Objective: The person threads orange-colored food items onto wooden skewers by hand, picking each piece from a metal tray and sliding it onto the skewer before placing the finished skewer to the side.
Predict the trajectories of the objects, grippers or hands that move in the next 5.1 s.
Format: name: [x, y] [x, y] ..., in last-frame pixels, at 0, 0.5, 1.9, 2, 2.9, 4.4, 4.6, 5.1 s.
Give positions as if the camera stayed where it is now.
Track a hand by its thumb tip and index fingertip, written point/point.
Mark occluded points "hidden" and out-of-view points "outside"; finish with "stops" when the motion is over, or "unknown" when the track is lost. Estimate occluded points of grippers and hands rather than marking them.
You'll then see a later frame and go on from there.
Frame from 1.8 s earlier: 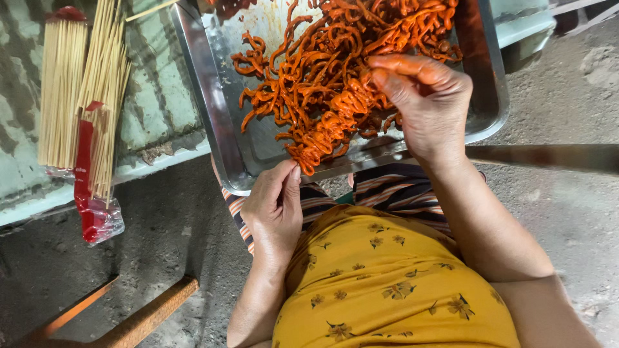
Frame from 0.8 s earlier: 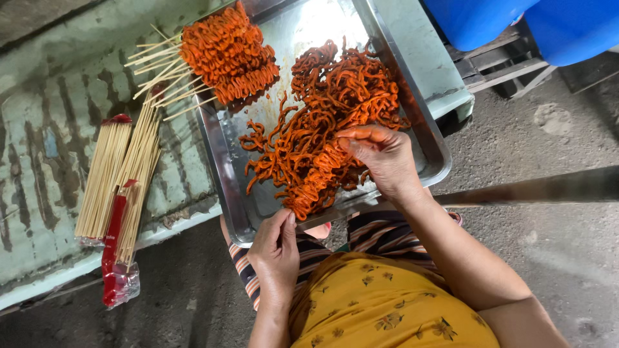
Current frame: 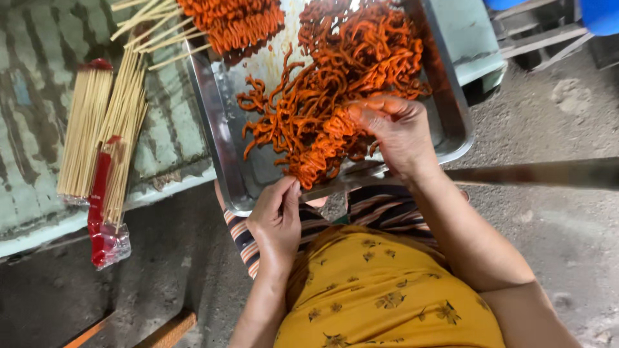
wooden skewer threaded with orange food: [326, 147] [328, 140] [322, 126] [322, 124] [326, 129] [310, 132] [311, 132] [328, 136]
left hand: [295, 185]/[291, 181] [297, 186]/[292, 179] [291, 184]/[289, 177] [290, 184]/[288, 178] [292, 184]/[289, 179] [276, 186]/[274, 181] [276, 186]/[274, 183] [285, 188]/[282, 184]
right hand: [355, 111]/[356, 100] [352, 119]/[351, 97] [337, 154]/[330, 149] [345, 139]/[333, 137] [347, 138]/[329, 147] [352, 141]/[342, 123] [355, 146]/[347, 118] [375, 89]/[365, 86]

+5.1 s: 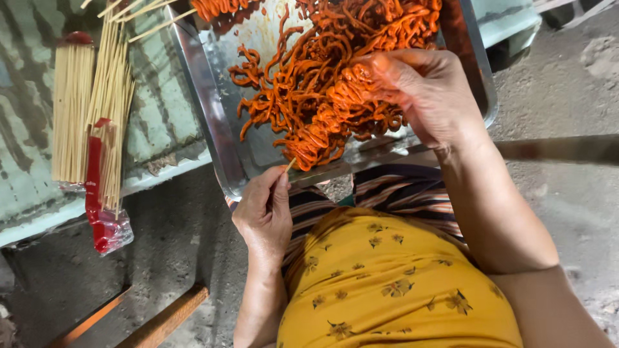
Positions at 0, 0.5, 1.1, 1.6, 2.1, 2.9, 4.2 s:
wooden skewer threaded with orange food: [331, 118] [331, 122] [325, 111] [333, 105] [332, 101] [334, 110] [321, 132]
left hand: [284, 176]/[280, 171] [285, 177]/[279, 170] [288, 173]/[283, 166] [294, 168]/[288, 160] [295, 167]/[291, 161] [293, 171]/[288, 165] [287, 177]/[281, 170]
right hand: [385, 62]/[373, 59] [378, 81]/[371, 66] [403, 64]/[382, 50] [322, 139]/[318, 103] [317, 144]/[308, 113] [344, 113]/[336, 92] [356, 83]/[344, 83]

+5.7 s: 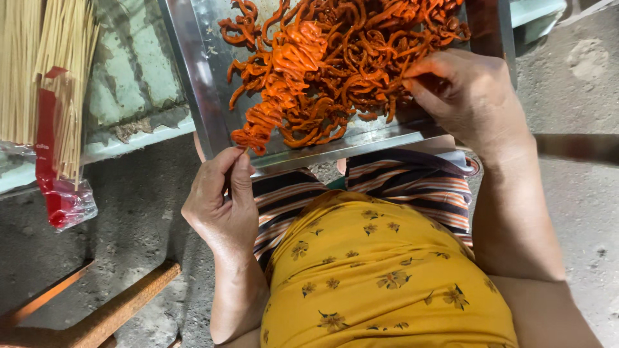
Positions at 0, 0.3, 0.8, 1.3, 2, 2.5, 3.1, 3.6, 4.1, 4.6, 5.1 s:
wooden skewer threaded with orange food: [279, 93] [283, 93] [282, 93] [285, 93] [294, 99] [301, 104] [305, 106] [311, 109] [320, 116] stops
left hand: [244, 155]/[241, 152] [248, 156]/[244, 151] [246, 156]/[242, 151] [247, 157]/[242, 152] [257, 159]/[251, 154] [258, 161]/[254, 155] [263, 161]/[257, 158] [267, 161]/[260, 155] [274, 165]/[269, 158] stops
right hand: [413, 86]/[418, 76] [389, 105]/[400, 88] [407, 100]/[408, 83] [410, 76]/[403, 62] [403, 78]/[390, 61] [410, 73]/[395, 56] [392, 87]/[391, 66] [403, 80]/[410, 71] [421, 72]/[423, 52] [395, 96]/[394, 48] [400, 90]/[403, 71]

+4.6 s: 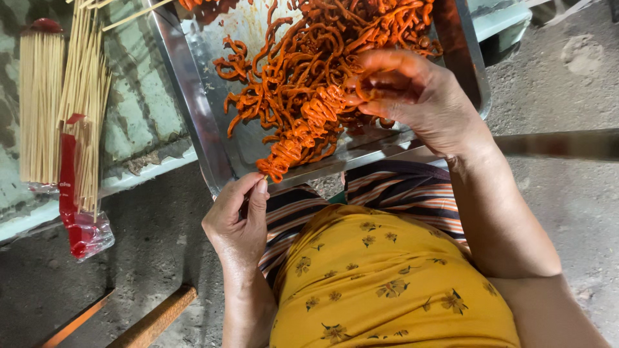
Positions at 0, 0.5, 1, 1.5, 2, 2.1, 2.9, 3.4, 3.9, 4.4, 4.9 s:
wooden skewer threaded with orange food: [306, 132] [306, 133] [317, 139] [321, 136] [321, 137] [321, 137] [321, 138] [323, 132] stops
orange marinated food strand: [367, 95] [370, 98] [376, 103] [369, 96] [367, 96] [365, 97] [358, 98] [362, 93] [362, 91] [362, 96] [367, 98]
left hand: [265, 183]/[260, 175] [265, 183]/[260, 177] [273, 187]/[268, 181] [278, 185]/[271, 178] [276, 185]/[272, 178] [277, 185]/[273, 177] [278, 192]/[272, 183] [277, 185]/[270, 178] stops
right hand: [373, 108]/[368, 64] [377, 102]/[377, 85] [390, 103]/[379, 80] [384, 83]/[372, 69] [382, 85]/[371, 71] [379, 86]/[369, 71] [366, 95]/[366, 80] [375, 92]/[378, 77] [379, 89]/[379, 79] [378, 96]/[385, 88] [386, 84]/[380, 78]

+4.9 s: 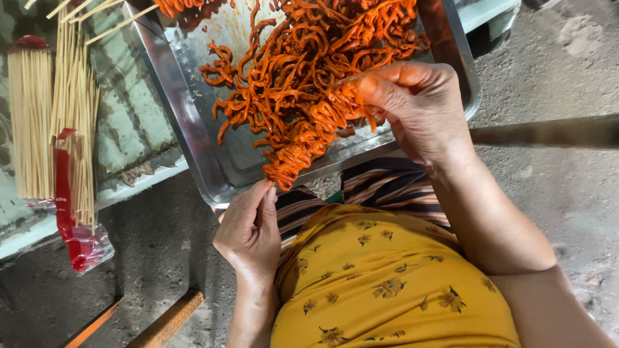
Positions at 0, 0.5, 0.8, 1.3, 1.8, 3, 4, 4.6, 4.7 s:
wooden skewer threaded with orange food: [312, 135] [309, 138] [310, 137] [307, 139] [314, 134] [299, 130] [308, 135] stops
orange marinated food strand: [353, 99] [347, 97] [349, 101] [344, 106] [349, 102] [328, 95] [339, 93] stops
right hand: [370, 83]/[365, 77] [356, 91]/[355, 79] [360, 91]/[357, 77] [354, 101]/[353, 88] [363, 94]/[354, 86] [352, 118]/[356, 101] [370, 88]/[372, 72] [368, 88]/[369, 75] [364, 90]/[367, 76]

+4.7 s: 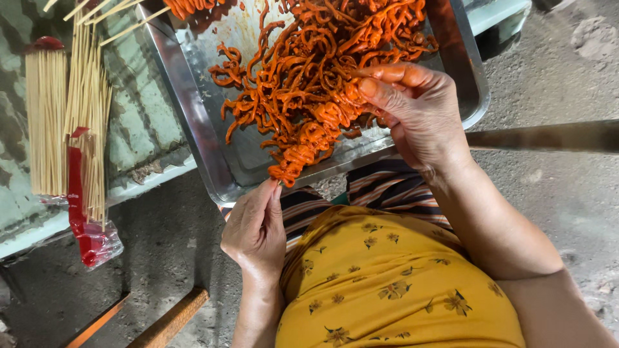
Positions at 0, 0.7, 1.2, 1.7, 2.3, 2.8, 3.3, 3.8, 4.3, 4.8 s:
wooden skewer threaded with orange food: [317, 132] [319, 138] [322, 126] [324, 125] [324, 126] [329, 122] [324, 115] [327, 109] [280, 79] outside
left hand: [278, 185]/[269, 180] [282, 190]/[273, 181] [290, 179]/[283, 170] [293, 181]/[286, 171] [294, 181]/[288, 171] [296, 180]/[292, 172] [293, 177]/[288, 169] [293, 172]/[287, 164] [235, 151]/[240, 146] [121, 7]/[122, 2]
right hand: [374, 89]/[376, 75] [375, 100]/[376, 80] [351, 104]/[348, 64] [367, 74]/[353, 64] [370, 87]/[349, 67] [345, 106]/[335, 80] [324, 130]/[315, 101] [312, 159]/[302, 119] [331, 152]/[328, 115] [344, 151]/[337, 133]

